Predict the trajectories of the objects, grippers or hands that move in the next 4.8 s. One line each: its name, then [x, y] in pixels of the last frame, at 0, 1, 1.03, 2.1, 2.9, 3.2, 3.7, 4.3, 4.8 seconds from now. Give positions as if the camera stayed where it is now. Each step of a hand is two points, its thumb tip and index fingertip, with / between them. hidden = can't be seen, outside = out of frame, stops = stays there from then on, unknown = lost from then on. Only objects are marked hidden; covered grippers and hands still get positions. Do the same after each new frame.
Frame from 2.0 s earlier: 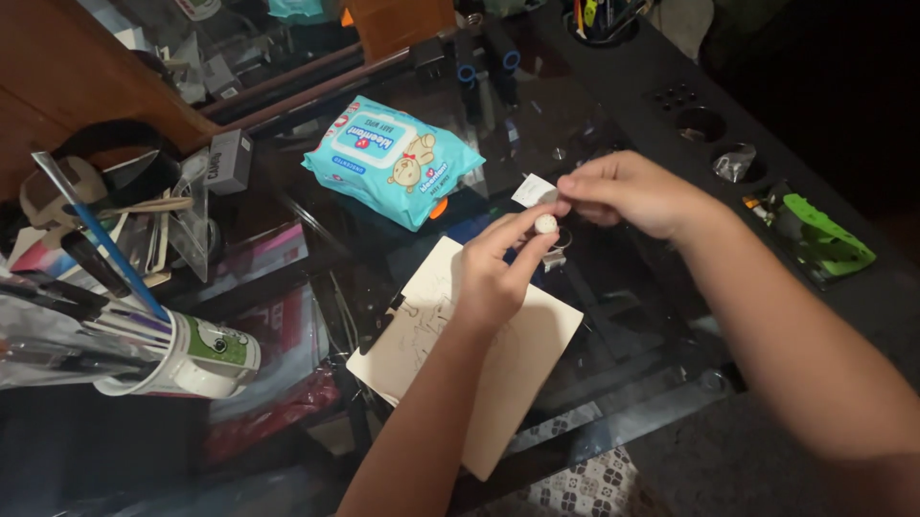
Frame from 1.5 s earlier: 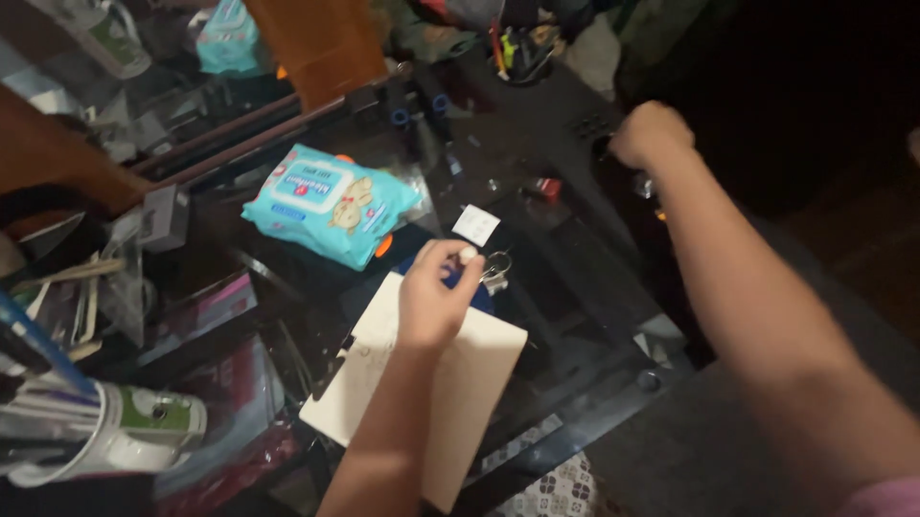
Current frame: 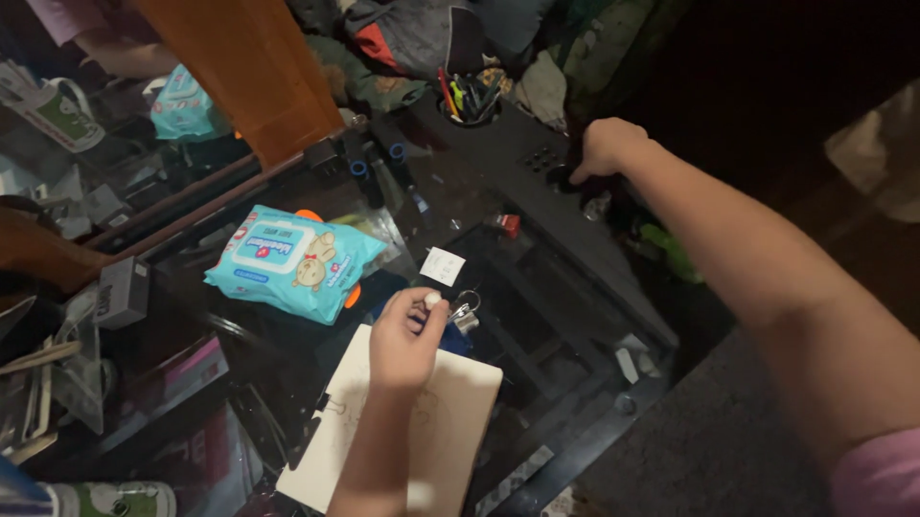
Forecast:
small pale pink eraser: [433, 299] [493, 264] [498, 263] [513, 264] hidden hidden [530, 258] stops
black desk organizer tray: [618, 223] [621, 215] [621, 215] [621, 219] [608, 195] [511, 250] [187, 450] [180, 426] [184, 419]
green perforated plastic insert: [671, 251] [671, 251] [671, 251] [671, 251] [669, 237] [571, 297] [288, 458] [275, 423] [331, 338]
left hand: [444, 305]/[435, 298] [497, 270]/[491, 257] [502, 269]/[496, 256] [515, 272]/[510, 259] [565, 188]/[568, 209] [473, 230]/[515, 232] [217, 384]/[253, 352] [227, 379]/[237, 351] [221, 376]/[243, 352]
right hand: [577, 188]/[594, 162] [581, 187]/[581, 175] [581, 186]/[582, 168] [572, 175]/[572, 167] [567, 135]/[572, 131] [484, 157]/[494, 167] [303, 368]/[330, 361] [312, 362]/[322, 364] [355, 299]/[354, 290]

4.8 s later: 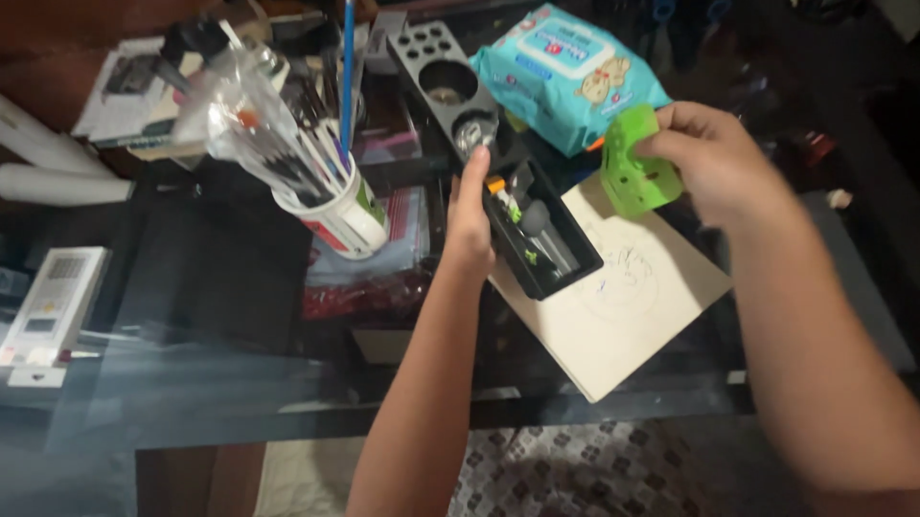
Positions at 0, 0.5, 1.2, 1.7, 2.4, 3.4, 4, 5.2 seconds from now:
black desk organizer tray: [494, 161] [501, 163] [502, 164] [511, 169] [501, 168] [528, 172] [504, 167] [477, 163]
green perforated plastic insert: [637, 162] [610, 202] [600, 183] [706, 156] stops
dark gray round disc: [535, 218] [540, 225] [584, 213] [586, 223] [586, 223] [586, 223] [586, 223] hidden
small clear packet with dark contents: hidden hidden hidden hidden [599, 178] hidden [583, 282] [583, 282]
small green plastic piece: hidden hidden [546, 226] [541, 242] [534, 245] [549, 248] [606, 222] [585, 247]
small clear bag of white pieces: hidden hidden hidden [520, 213] [513, 216] [530, 220] [515, 216] [494, 212]
left hand: [478, 155]/[488, 147] [483, 157]/[493, 149] [479, 155]/[522, 155] [491, 157]/[521, 151] [478, 158]/[518, 164] [505, 163]/[521, 155] [481, 156]/[516, 155] [460, 156]/[491, 156]
right hand: [639, 144]/[638, 136] [574, 224]/[560, 179] [599, 212]/[596, 207] [587, 206]/[587, 189] [617, 172]/[615, 170] [566, 259]/[554, 232] [615, 208]/[615, 202] [614, 220]/[612, 208]

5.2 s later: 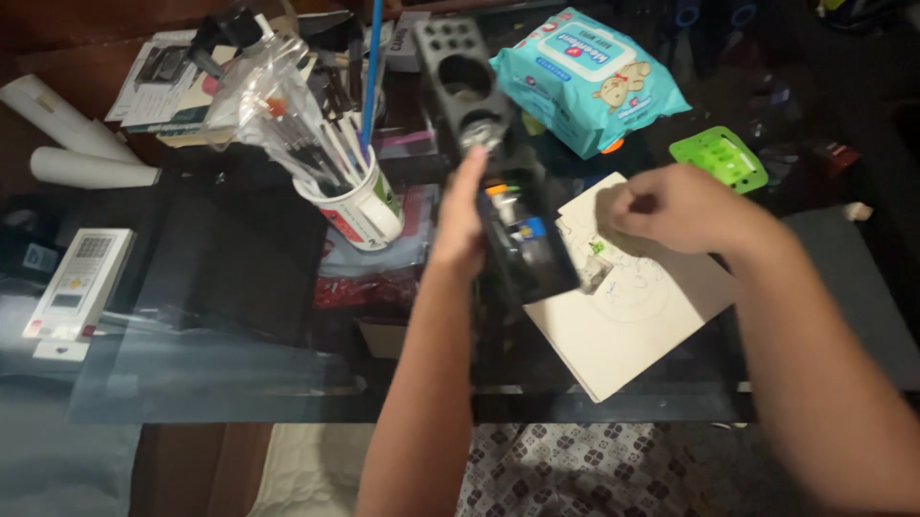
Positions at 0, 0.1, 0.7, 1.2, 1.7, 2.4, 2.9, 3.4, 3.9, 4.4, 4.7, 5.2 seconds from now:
black desk organizer tray: [492, 161] [480, 169] [474, 167] [499, 170] [534, 173] [527, 176] [480, 166] stops
small clear bag of white pieces: [506, 210] [490, 212] [485, 208] [505, 215] [534, 223] [591, 200] [600, 249] [582, 249] [590, 246] [585, 265] [594, 256] [596, 261]
left hand: [476, 152]/[506, 154] [461, 150]/[494, 151] [450, 148]/[483, 146] [479, 155]/[511, 159] [511, 165]/[516, 164] [505, 160]/[537, 161] [459, 150]/[489, 146] [447, 149]/[483, 145] [448, 149]/[484, 143] [442, 147]/[479, 145] [444, 147]/[481, 145] [450, 149]/[484, 147]
right hand: [626, 222]/[624, 211] [621, 212]/[621, 205] [606, 216]/[605, 210] [619, 242]/[612, 228] [558, 245]/[554, 224] [619, 175]/[614, 189] [584, 228]/[601, 228] [592, 238]/[589, 228] [602, 234]/[600, 225] [592, 259]/[590, 252] [605, 248]/[603, 234] [616, 249]/[606, 238]

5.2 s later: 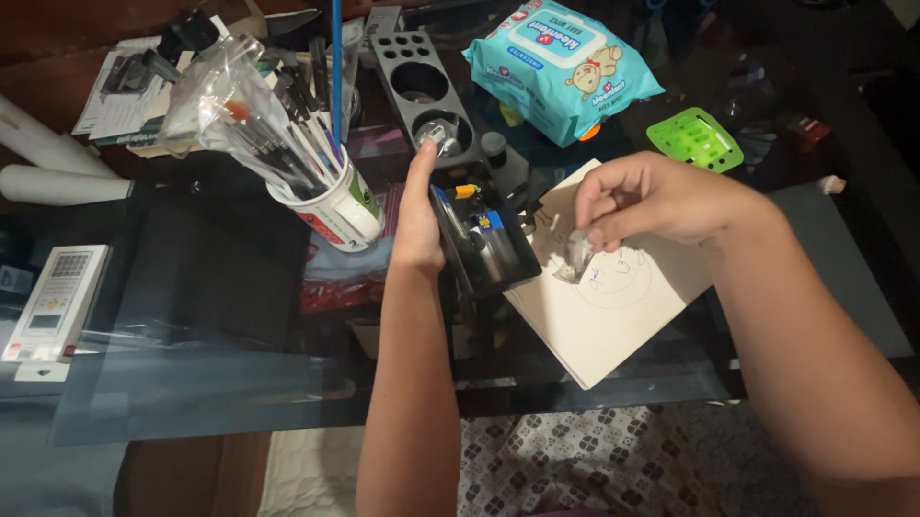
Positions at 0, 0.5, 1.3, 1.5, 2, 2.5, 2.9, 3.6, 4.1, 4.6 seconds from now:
black desk organizer tray: [451, 162] [453, 164] [452, 166] [453, 165] [455, 164] [485, 162] [501, 164] [512, 169] stops
small clear bag of white pieces: [578, 250] [574, 247] [584, 269] stops
short black strap with clip: [529, 217] [529, 217] [529, 217] [527, 215] [572, 242] [621, 264] stops
silver coin cell battery: hidden hidden hidden hidden hidden hidden hidden [561, 186] [559, 179] [534, 216]
left hand: [426, 144]/[460, 141] [429, 144]/[459, 139] [425, 147]/[455, 138] [424, 145]/[453, 137] [429, 146]/[461, 140] [459, 151]/[480, 146] [473, 152]/[490, 146] [486, 156]/[502, 149] stops
right hand: [599, 237]/[588, 226] [595, 229]/[583, 222] [536, 242]/[532, 216] [541, 227]/[538, 214] [581, 189]/[554, 201] [580, 235]/[573, 232] [536, 259]/[527, 236] [571, 179]/[568, 181] [570, 164]/[567, 172] [569, 169]/[564, 161]

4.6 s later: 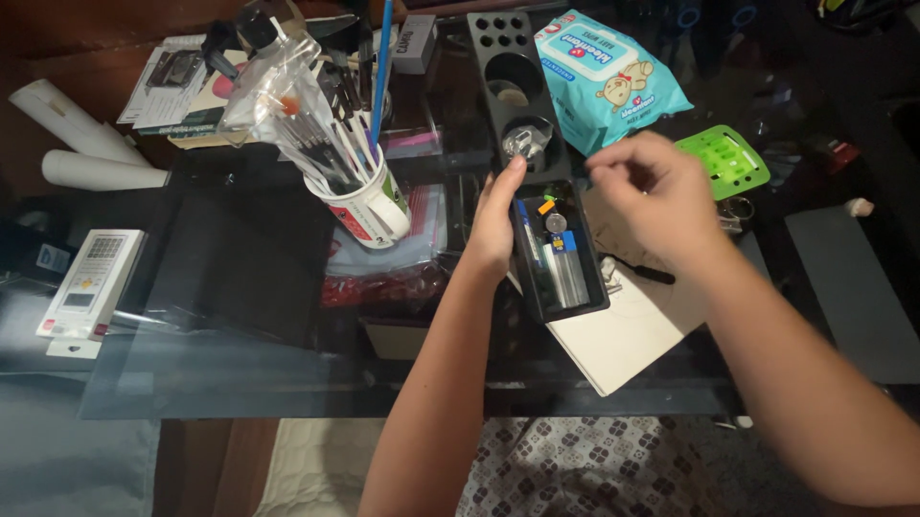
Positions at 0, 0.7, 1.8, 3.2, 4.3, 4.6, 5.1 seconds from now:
black desk organizer tray: [538, 174] [536, 178] [518, 172] [520, 170] [534, 174] [527, 173] [507, 180]
silver coin cell battery: [556, 223] hidden hidden [543, 215] [548, 221] [542, 217] [524, 220]
small black plastic gadget: hidden hidden hidden hidden hidden [564, 255] [604, 201]
teal pencil lead case: hidden hidden hidden hidden [544, 272] [540, 267] [533, 257]
left hand: [515, 162]/[530, 157] [507, 162]/[533, 161] [488, 158]/[516, 155] [493, 159]/[524, 157] [507, 162]/[502, 161] [504, 161]/[516, 156] [485, 158]/[505, 157]
right hand: [595, 178]/[590, 169] [553, 276]/[546, 235] [551, 257]/[523, 244] [564, 218]/[565, 202] [552, 302]/[531, 258] [548, 280]/[543, 246] [626, 196]/[600, 199]

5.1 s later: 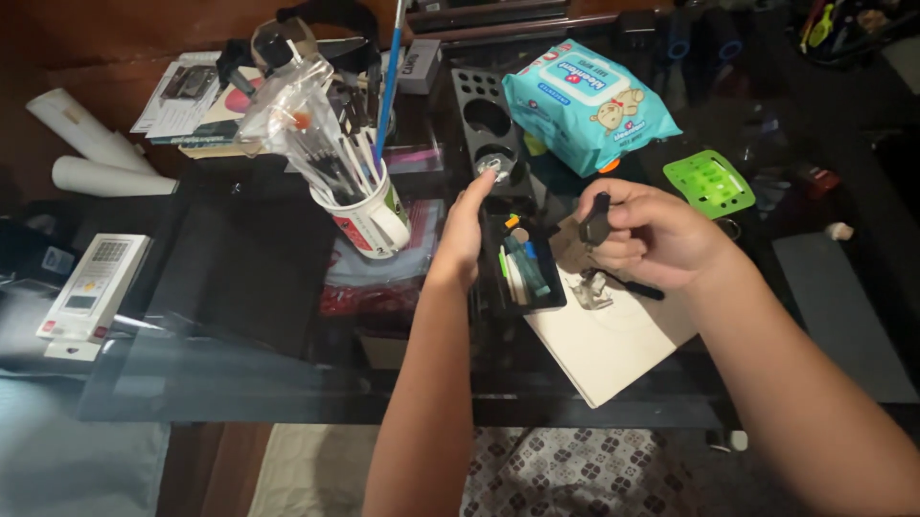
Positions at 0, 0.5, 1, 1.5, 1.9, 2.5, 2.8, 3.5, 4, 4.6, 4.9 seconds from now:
black desk organizer tray: [505, 197] [506, 193] [505, 193] [505, 196] [515, 196] [534, 195] [526, 193] [537, 197] [537, 197] [531, 197] [542, 199]
silver coin cell battery: [520, 236] [521, 234] [520, 236] [519, 237] [529, 241] hidden hidden hidden hidden [547, 241] hidden
small black plastic gadget: [597, 218] [604, 205] [598, 205] [594, 206] [606, 219] [582, 249] [590, 241] [591, 245] [592, 248] [620, 270] [594, 244]
teal pencil lead case: [529, 271] [528, 272] [527, 274] [526, 274] [537, 282] [551, 301] [547, 294] [564, 305] [578, 314] [571, 302] [543, 264]
left hand: [484, 175]/[503, 175] [483, 173]/[504, 171] [483, 174]/[507, 176] [481, 177]/[504, 174] [494, 178]/[511, 175] [514, 183]/[527, 179] [504, 182]/[497, 186] [521, 187]/[524, 181] [516, 187]/[520, 183] [509, 183]/[523, 178] [522, 189]/[534, 184]
right hand: [618, 214]/[592, 216] [621, 188]/[595, 204] [602, 181]/[574, 192] [597, 186]/[574, 199] [583, 217]/[580, 208] [554, 259]/[546, 242] [555, 247]/[548, 233] [544, 282]/[549, 259] [569, 263]/[558, 259] [591, 319]/[577, 297] [553, 271]/[545, 240]

